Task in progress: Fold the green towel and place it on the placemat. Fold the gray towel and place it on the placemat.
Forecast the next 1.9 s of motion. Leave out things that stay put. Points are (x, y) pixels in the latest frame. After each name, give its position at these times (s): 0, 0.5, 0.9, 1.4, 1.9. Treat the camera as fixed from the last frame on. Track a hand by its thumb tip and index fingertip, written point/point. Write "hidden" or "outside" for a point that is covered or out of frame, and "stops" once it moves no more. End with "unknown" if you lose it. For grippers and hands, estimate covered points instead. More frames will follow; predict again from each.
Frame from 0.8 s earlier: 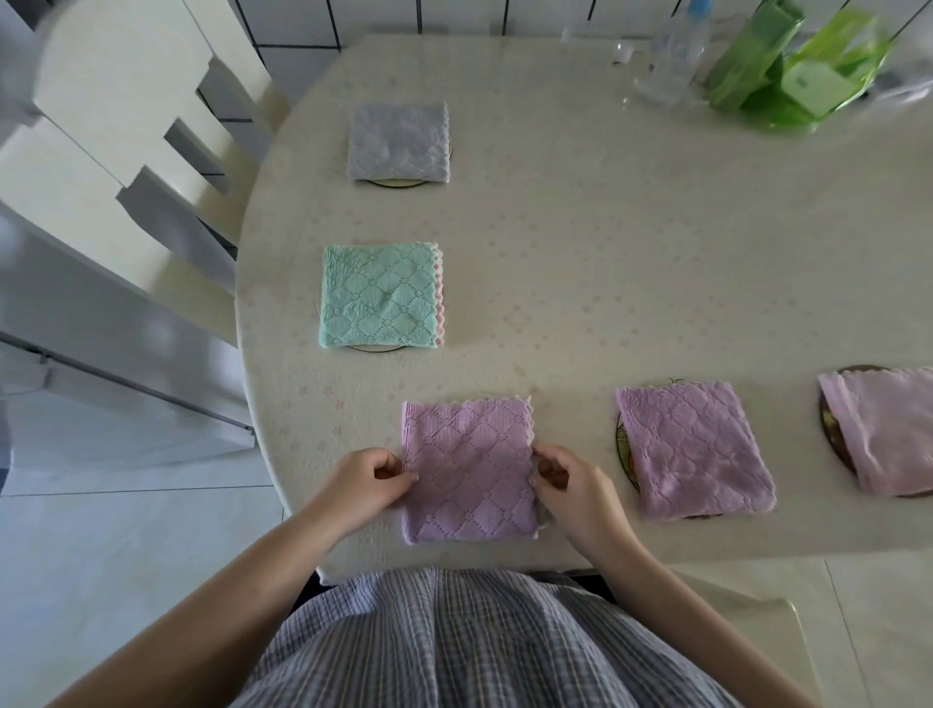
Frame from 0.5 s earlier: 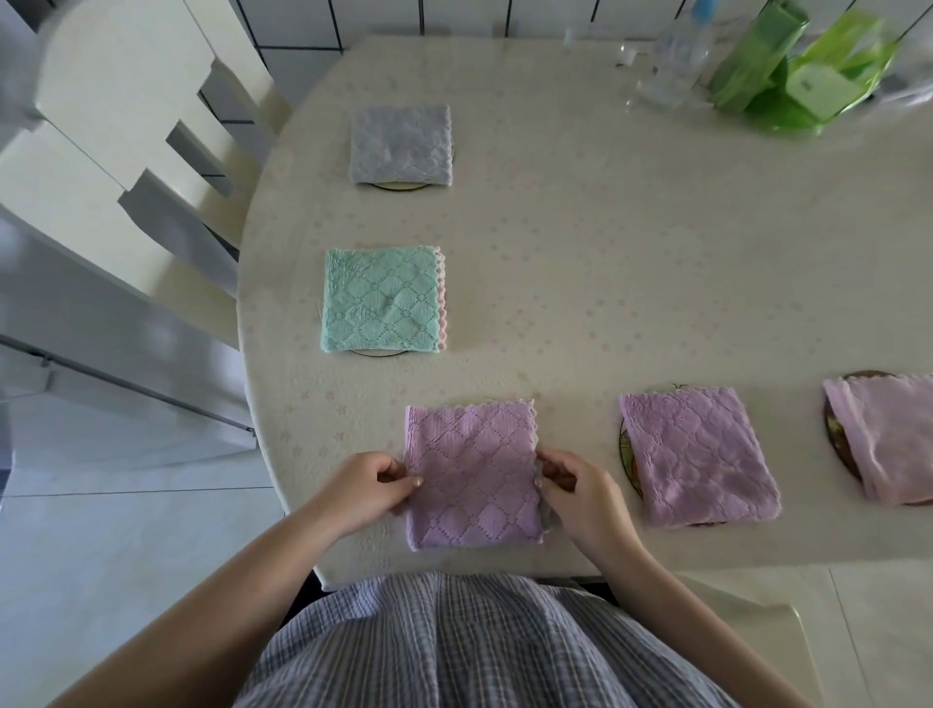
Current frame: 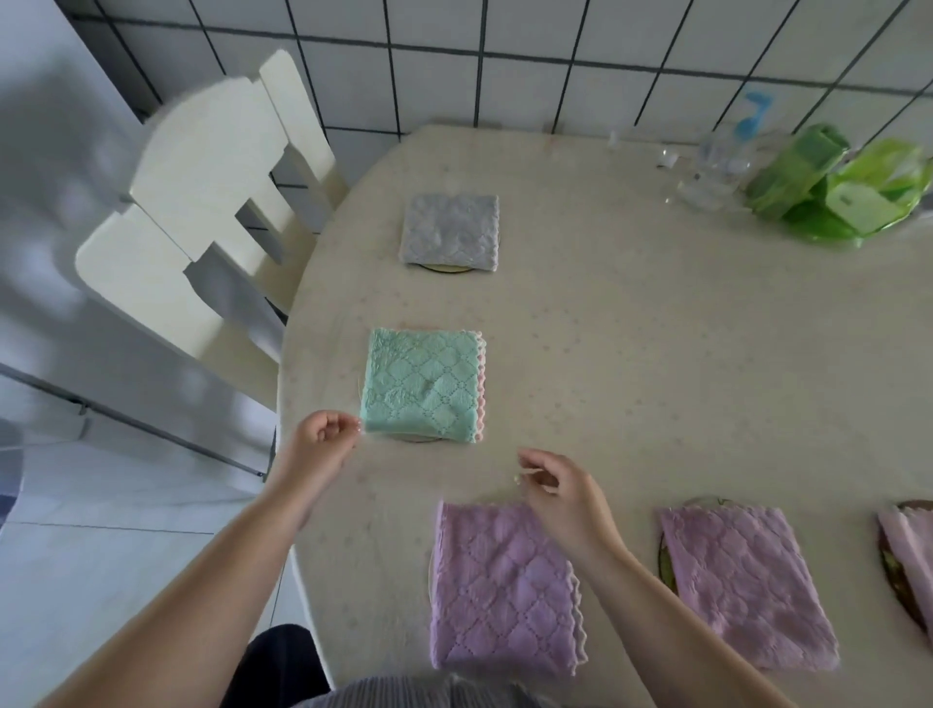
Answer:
left hand: (360, 423)/(361, 424) (379, 366)/(369, 359) (374, 360)/(361, 349) (370, 330)/(354, 312) (397, 241)/(384, 238)
right hand: (519, 476)/(515, 447) (476, 398)/(470, 365) (479, 396)/(468, 365) (480, 375)/(468, 350) (484, 274)/(483, 254)

